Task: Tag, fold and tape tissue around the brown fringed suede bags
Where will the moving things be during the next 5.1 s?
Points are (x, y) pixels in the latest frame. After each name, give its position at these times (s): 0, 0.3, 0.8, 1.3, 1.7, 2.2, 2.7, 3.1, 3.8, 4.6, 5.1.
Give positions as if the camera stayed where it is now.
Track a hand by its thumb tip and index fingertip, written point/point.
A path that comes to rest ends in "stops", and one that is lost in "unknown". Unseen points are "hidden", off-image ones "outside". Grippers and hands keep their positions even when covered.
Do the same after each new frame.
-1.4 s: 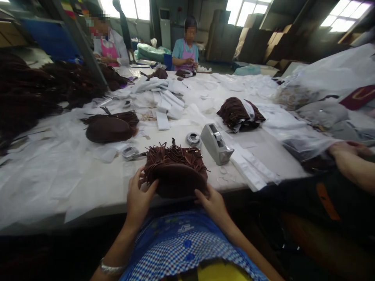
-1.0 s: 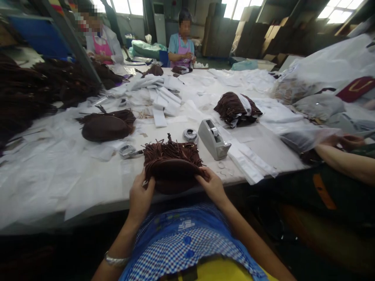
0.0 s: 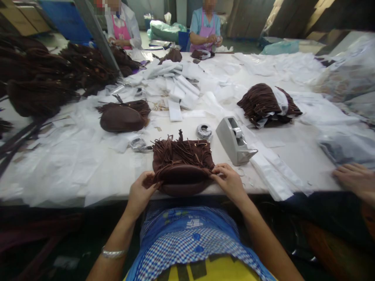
brown fringed suede bag: (183, 167) (184, 166) (185, 165) (182, 164) (181, 161) (181, 160) (181, 158) (181, 159) (182, 166) (181, 166) (177, 174)
left hand: (162, 181)/(157, 176) (158, 183)/(154, 181) (160, 169)/(161, 174) (155, 170)/(151, 158) (174, 179)/(179, 176) (171, 194)/(181, 184) (191, 191)/(195, 176) (190, 191)/(191, 176) (169, 169)/(169, 159) (189, 175)/(190, 163) (185, 191)/(188, 176)
right hand: (211, 174)/(212, 174) (215, 170)/(217, 172) (216, 171)/(215, 171) (211, 172)/(211, 159) (200, 173)/(192, 174) (210, 183)/(199, 177) (203, 183)/(198, 174) (183, 170)/(181, 161) (188, 160)/(184, 149) (202, 146)/(198, 139) (196, 158)/(191, 150)

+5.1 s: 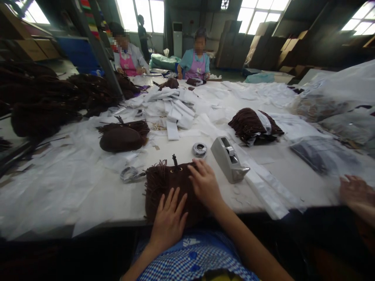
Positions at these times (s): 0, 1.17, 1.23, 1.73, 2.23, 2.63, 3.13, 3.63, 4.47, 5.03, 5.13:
paper hang tag with string: hidden hidden hidden (161, 127) (156, 117) (136, 127) (136, 147) (123, 162) (133, 169) stops
left hand: (183, 213)/(186, 196) (149, 129)/(149, 129) (155, 125)/(154, 127) (159, 122)/(157, 120) (155, 98)/(154, 100) (133, 118)/(135, 116) (122, 140)/(128, 137) (101, 139)/(106, 133) (125, 150)/(127, 139) (120, 154)/(124, 157) (125, 155)/(127, 160)

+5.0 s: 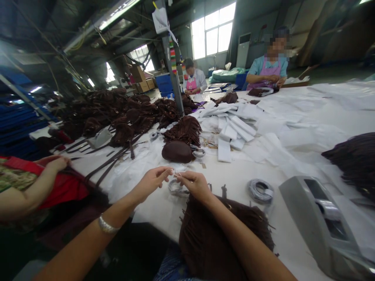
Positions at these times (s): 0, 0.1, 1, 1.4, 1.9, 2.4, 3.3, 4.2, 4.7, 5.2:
brown fringed suede bag: (223, 244) (223, 244) (223, 244) (223, 244) (223, 244) (221, 242) (220, 239) (212, 232) (214, 232) (213, 229)
paper hang tag with string: (179, 189) (179, 189) (197, 183) (196, 182) (200, 178) hidden hidden (180, 197) stops
left hand: (172, 170)/(174, 172) (175, 172)/(176, 176) (186, 169)/(187, 168) (188, 174)/(185, 164) (187, 178)/(189, 175) (190, 212)/(195, 205) (188, 195)/(188, 195) (175, 188)/(172, 196) (173, 181)/(176, 184) (179, 186)/(179, 187)
right hand: (178, 177)/(175, 180) (177, 178)/(174, 180) (192, 171)/(191, 170) (191, 170)/(190, 171) (196, 167)/(195, 167) (193, 185)/(191, 187) (192, 188)/(189, 192) (184, 185)/(180, 185) stops

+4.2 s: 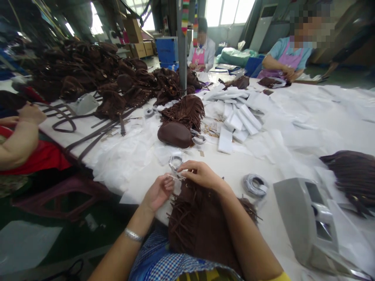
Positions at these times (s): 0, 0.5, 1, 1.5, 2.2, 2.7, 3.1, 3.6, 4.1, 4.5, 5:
brown fringed suede bag: (205, 222) (207, 223) (207, 221) (207, 221) (207, 221) (207, 221) (207, 221) (207, 221) (207, 221) (212, 225) (210, 225)
paper hang tag with string: (177, 187) (176, 180) (176, 183) (179, 176) (178, 168) (185, 162) (185, 165) (183, 169) (157, 188) (159, 180) (159, 180)
left hand: (171, 176)/(167, 183) (170, 168)/(172, 170) (176, 174)/(175, 174) (170, 170)/(170, 168) (180, 170)/(175, 159) (188, 173)/(181, 155) (189, 175)/(187, 156) (184, 174)/(182, 156) (160, 185)/(159, 175) (200, 197)/(208, 190) (187, 203)/(190, 195)
right hand: (182, 174)/(177, 173) (179, 175)/(177, 175) (180, 173)/(178, 174) (187, 182)/(182, 172) (200, 173)/(194, 174) (190, 172)/(185, 154) (189, 174)/(185, 149) (193, 161)/(191, 153) (210, 168)/(208, 168) (229, 190)/(222, 184) (219, 194)/(223, 177)

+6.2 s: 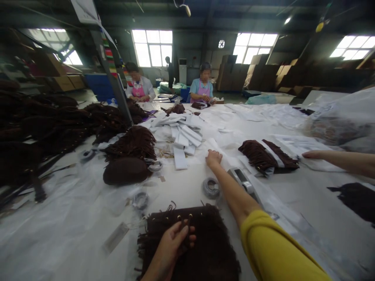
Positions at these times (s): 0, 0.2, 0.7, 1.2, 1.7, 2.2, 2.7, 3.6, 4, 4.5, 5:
brown fringed suede bag: (189, 246) (189, 253) (190, 261) (186, 259) (188, 261) (187, 260) (185, 262) (183, 275) (183, 276) (182, 275) (182, 279)
small white tissue sheet: (212, 148) (208, 149) (210, 258) (191, 246) (189, 249) (186, 242) (182, 245) (181, 253) (182, 246) (179, 252) (178, 253)
left hand: (190, 227)/(190, 222) (190, 227)/(190, 224) (187, 220)/(187, 231) (192, 238)/(192, 245) (175, 236)/(172, 239) (188, 237)/(184, 231) (185, 240)/(182, 232) (178, 251)/(181, 247) (180, 258)/(183, 241) (178, 248)/(178, 244) (183, 257)/(178, 247)
right hand: (207, 156)/(207, 153) (204, 153)/(203, 152) (208, 247)/(208, 241) (191, 235)/(191, 236) (188, 236)/(190, 233) (200, 222)/(193, 230) (185, 247)/(189, 243) (182, 248)/(185, 250) (182, 245)/(183, 252) (182, 244)/(182, 249) (260, 213)/(257, 203)

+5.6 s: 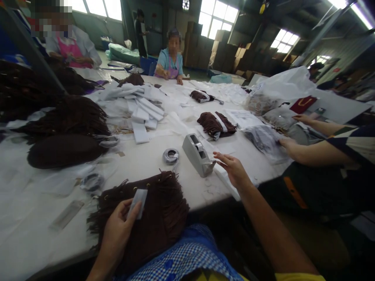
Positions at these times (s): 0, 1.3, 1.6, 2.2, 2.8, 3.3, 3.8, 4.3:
left hand: (142, 203)/(138, 200) (137, 205)/(138, 201) (136, 204)/(138, 200) (142, 205)/(139, 201) (141, 205)/(137, 199) (140, 205)/(137, 199) (138, 212)/(139, 199) (137, 214)/(138, 198)
right hand: (217, 154)/(214, 156) (140, 196)/(145, 177) (154, 191)/(155, 171) (140, 196)/(145, 174) (210, 152)/(207, 158) (214, 168)/(214, 169) (188, 183)/(189, 184) (136, 208)/(142, 193)

